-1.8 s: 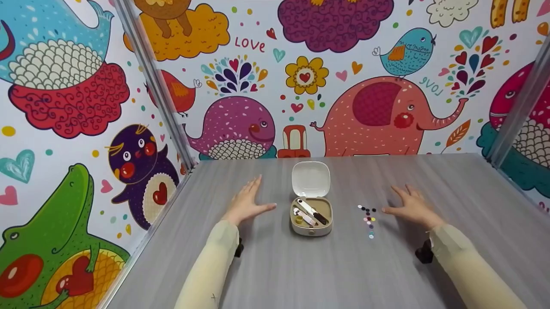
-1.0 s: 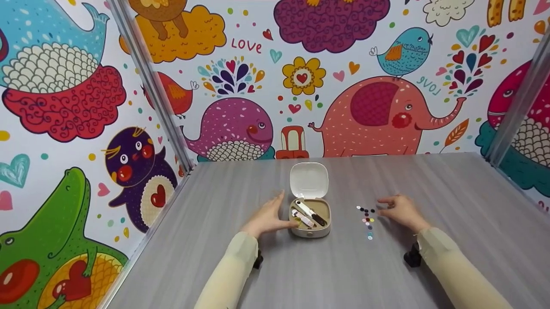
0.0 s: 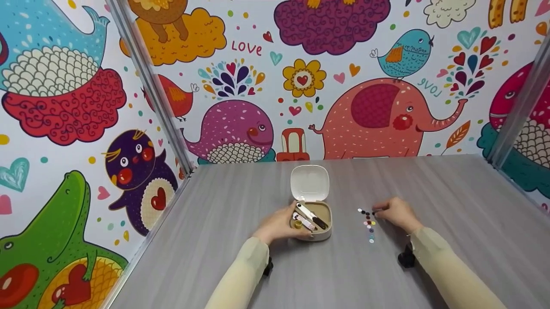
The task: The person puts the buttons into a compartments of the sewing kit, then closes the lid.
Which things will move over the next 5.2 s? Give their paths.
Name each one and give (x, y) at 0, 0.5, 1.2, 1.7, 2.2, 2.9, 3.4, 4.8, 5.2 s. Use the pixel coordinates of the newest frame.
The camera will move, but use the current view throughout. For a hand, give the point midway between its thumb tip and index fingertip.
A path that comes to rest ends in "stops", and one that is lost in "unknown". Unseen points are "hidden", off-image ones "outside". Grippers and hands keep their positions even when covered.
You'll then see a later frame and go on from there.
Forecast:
black button: (374, 214) (373, 214) (373, 214) (374, 214) (374, 211) (367, 210) (355, 212) (333, 211) (330, 212)
right hand: (375, 217) (374, 218) (376, 220) (376, 219) (375, 214) (368, 216) (354, 216) (332, 215) (330, 217)

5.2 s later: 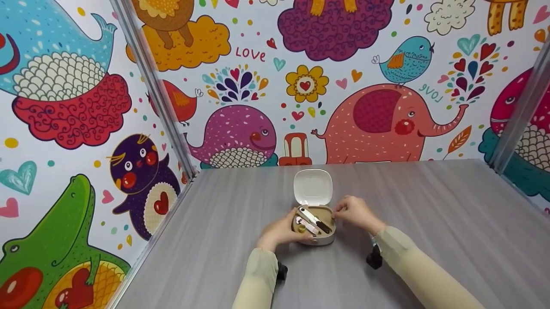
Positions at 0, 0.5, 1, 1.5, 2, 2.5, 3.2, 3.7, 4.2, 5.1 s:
right hand: (333, 221) (331, 223) (329, 225) (329, 225) (344, 215) (366, 216) (372, 222) (375, 224) stops

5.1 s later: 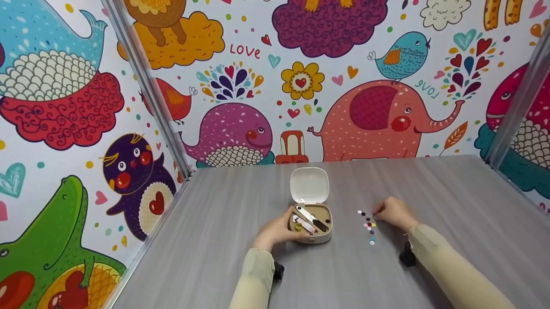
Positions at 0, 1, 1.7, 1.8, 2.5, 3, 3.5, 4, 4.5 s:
dark button: (374, 215) (367, 213) (359, 214) (357, 213) (347, 210) (340, 209) (332, 209) (327, 212) (325, 216)
right hand: (375, 221) (370, 217) (363, 216) (361, 215) (348, 214) (341, 211) (334, 213) (328, 216) (326, 220)

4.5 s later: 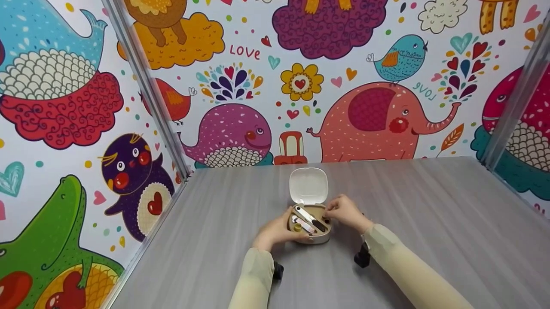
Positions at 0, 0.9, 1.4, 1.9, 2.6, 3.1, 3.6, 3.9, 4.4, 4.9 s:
dark brown button: (366, 220) (366, 220) (366, 220) (366, 220) (366, 220) (365, 220) (365, 220) (365, 219) (366, 213) (365, 208)
right hand: (325, 221) (322, 221) (324, 219) (345, 213) (365, 221) (366, 224) (366, 225) (367, 224) (367, 217) (366, 212)

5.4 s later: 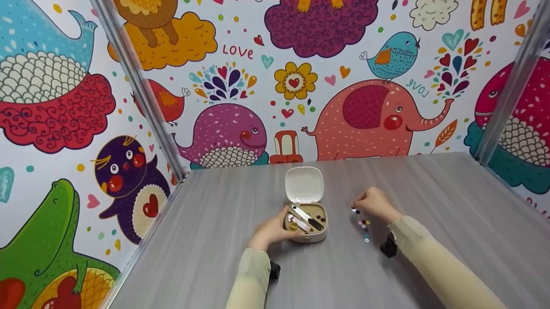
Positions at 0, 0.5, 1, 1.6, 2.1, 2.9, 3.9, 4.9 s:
dark brown button: (353, 206) (345, 210) (337, 209) (328, 211) (324, 213) stops
right hand: (355, 211) (345, 213) (337, 213) (329, 214) (324, 216) (321, 218) (320, 218) (334, 214)

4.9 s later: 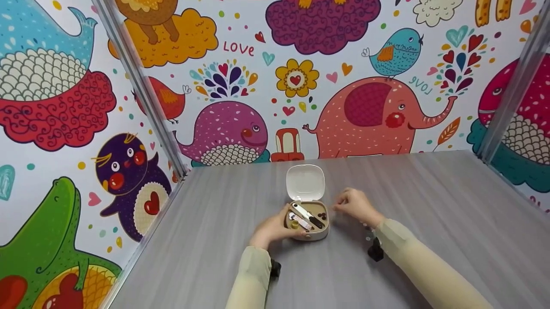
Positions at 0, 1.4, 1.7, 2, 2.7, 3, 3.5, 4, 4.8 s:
yellow button: hidden (369, 220) (369, 220) (369, 219) (369, 219) (368, 219) (366, 213) (359, 210) (351, 209)
right hand: (335, 213) (364, 218) (368, 223) (367, 225) (369, 225) (370, 223) (366, 217) (360, 214) (352, 213)

